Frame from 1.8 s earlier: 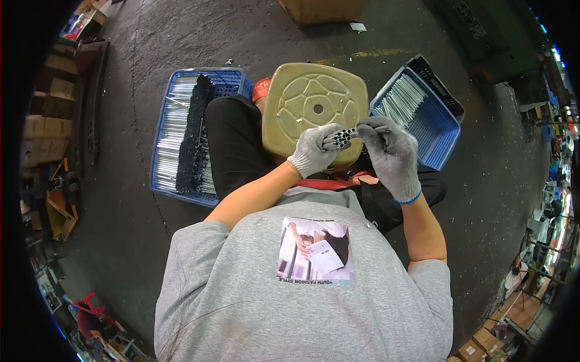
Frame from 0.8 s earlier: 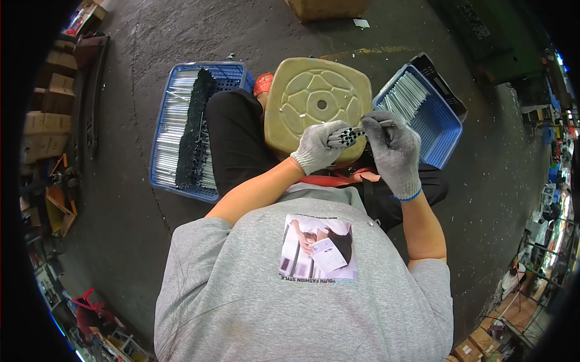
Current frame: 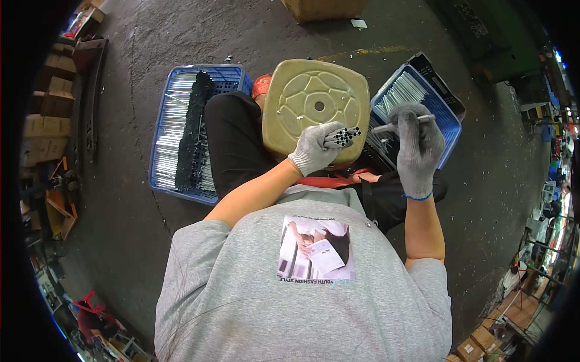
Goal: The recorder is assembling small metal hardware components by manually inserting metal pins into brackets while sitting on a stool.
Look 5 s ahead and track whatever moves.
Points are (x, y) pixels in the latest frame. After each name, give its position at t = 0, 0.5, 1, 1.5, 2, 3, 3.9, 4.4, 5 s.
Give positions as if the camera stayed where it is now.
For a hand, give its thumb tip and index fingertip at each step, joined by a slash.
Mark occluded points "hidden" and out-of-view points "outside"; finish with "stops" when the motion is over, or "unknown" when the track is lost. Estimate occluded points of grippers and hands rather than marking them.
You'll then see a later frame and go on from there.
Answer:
bundle of silver metal tubes: (342, 137) (337, 136) (338, 126) (326, 119) (327, 117) (328, 124) (314, 117) (321, 120) (331, 126)
pointed steel pin tool: (402, 123) (364, 138) (359, 129) (353, 120) (348, 118) (358, 120) (349, 117) (362, 128) (364, 136)
left hand: (341, 145)/(344, 133) (338, 146)/(344, 132) (340, 140)/(344, 127) (338, 137)/(341, 122) (337, 136)/(338, 119) (336, 132)/(337, 121) (322, 133)/(330, 121) (327, 134)/(330, 118) (330, 143)/(332, 128)
right hand: (392, 118)/(390, 111) (350, 145)/(348, 124) (343, 138)/(345, 116) (345, 133)/(348, 114) (345, 130)/(349, 113) (348, 123)/(350, 109) (348, 127)/(350, 113) (344, 126)/(347, 113) (343, 132)/(347, 120)

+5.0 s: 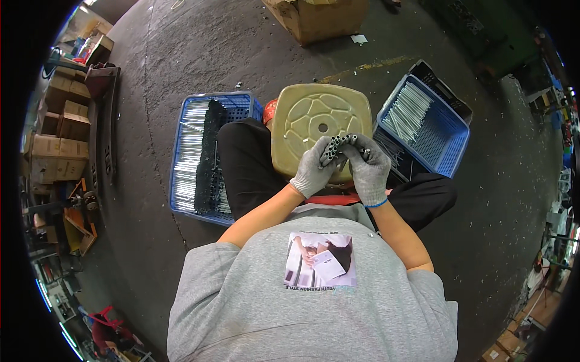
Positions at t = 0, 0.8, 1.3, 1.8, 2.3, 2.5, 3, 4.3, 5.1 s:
bundle of silver metal tubes: (334, 146) (334, 144) (337, 147) (340, 150) (339, 152) stops
pointed steel pin tool: (366, 153) (366, 158) (366, 160) (368, 163) (385, 158) (394, 155) (380, 146) (388, 144) (380, 150)
left hand: (336, 162)/(337, 147) (333, 160)/(336, 143) (335, 164)/(339, 143) (341, 165)/(347, 146) (343, 164)/(346, 152) stops
right hand: (345, 151)/(348, 139) (344, 150)/(346, 136) (347, 155)/(348, 139) (351, 159)/(349, 151) (373, 156)/(368, 147) (411, 136)/(400, 133) (410, 125)/(400, 120) (398, 133)/(392, 134) (384, 144)/(385, 140)

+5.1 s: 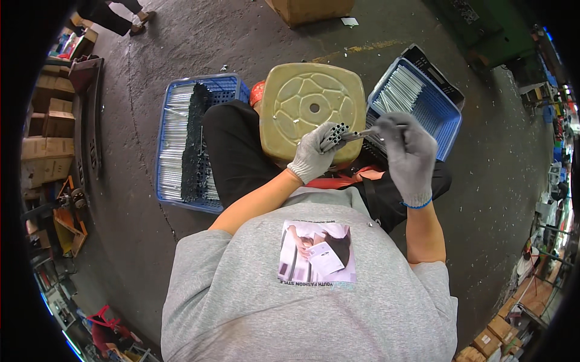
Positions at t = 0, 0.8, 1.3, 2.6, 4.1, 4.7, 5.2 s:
bundle of silver metal tubes: (334, 136) (338, 138) (335, 136) (316, 145) (336, 146) (337, 146) (331, 144)
right hand: (383, 124)/(384, 120) (377, 123)/(380, 122) (376, 131)/(377, 117) (390, 111)/(391, 110) (372, 124)/(372, 120) (384, 122)/(383, 115) (346, 139)/(342, 132)

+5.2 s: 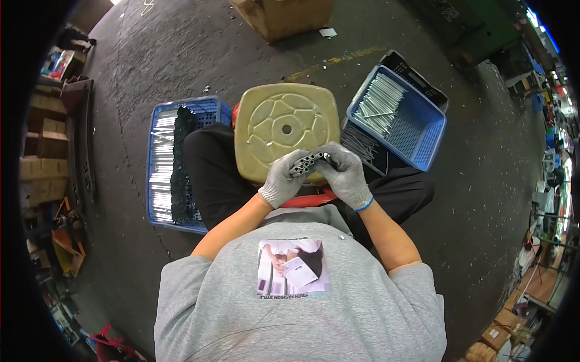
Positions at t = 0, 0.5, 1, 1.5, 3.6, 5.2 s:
pointed steel pin tool: (348, 144) (346, 141) (345, 138) (332, 151) (330, 149) hidden
right hand: (317, 160)/(311, 153) (371, 131)/(370, 128) (350, 128)/(343, 129) (329, 149)/(329, 145) (324, 152)/(322, 148) (369, 113)/(369, 108)

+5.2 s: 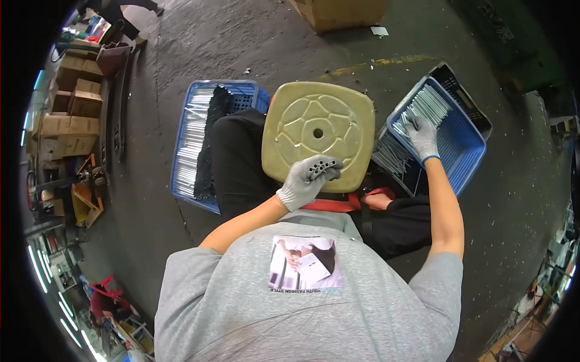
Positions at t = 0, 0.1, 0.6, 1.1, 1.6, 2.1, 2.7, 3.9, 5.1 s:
bundle of silver metal tubes: (321, 168) (324, 165) (321, 162) (326, 162) (327, 164) (329, 168) (328, 168) (328, 158) (311, 151)
pointed steel pin tool: hidden hidden (411, 139) (391, 146) (364, 156) (352, 167) (353, 168) (343, 175) hidden
left hand: (328, 174)/(337, 166) (330, 173)/(339, 165) (332, 174)/(343, 160) (327, 170)/(338, 156) (328, 172)/(338, 160) (330, 175)/(341, 163) (334, 177)/(341, 164) (331, 173)/(340, 153) (322, 154)/(329, 140)
right hand: (409, 127)/(410, 122) (379, 147)/(375, 132) (394, 151)/(394, 140) (388, 146)/(390, 147) (378, 145)/(367, 145) (357, 165)/(352, 158) (356, 163)/(355, 157) (328, 171)/(335, 162) (399, 151)/(403, 152)

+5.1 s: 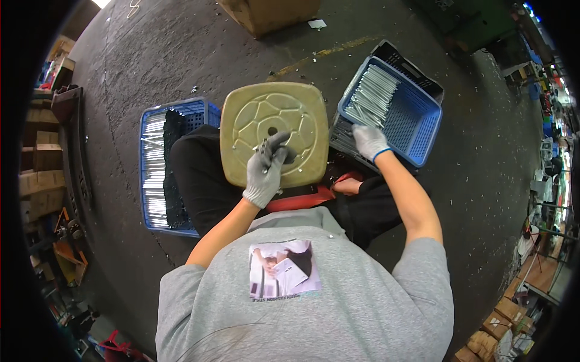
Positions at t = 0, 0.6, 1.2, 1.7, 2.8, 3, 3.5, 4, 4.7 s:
bundle of silver metal tubes: (269, 151) (275, 158) (286, 156) (291, 155) (294, 156) (295, 156) stops
pointed steel pin tool: hidden hidden (312, 131) (308, 144) (313, 143) (312, 145) (300, 154) stops
left hand: (281, 151)/(285, 136) (283, 161)/(287, 139) (290, 160)/(299, 148) (293, 162)/(301, 147) (299, 162)/(303, 148) (301, 162)/(304, 148) (294, 164)/(305, 147) (297, 165)/(307, 147) (300, 164)/(307, 147)
right hand: (356, 132)/(360, 132) (365, 109)/(369, 112) (328, 111)/(314, 120) (311, 137)/(309, 136) (322, 132)/(319, 133) (317, 138)/(315, 138) (313, 143)/(311, 141) stops

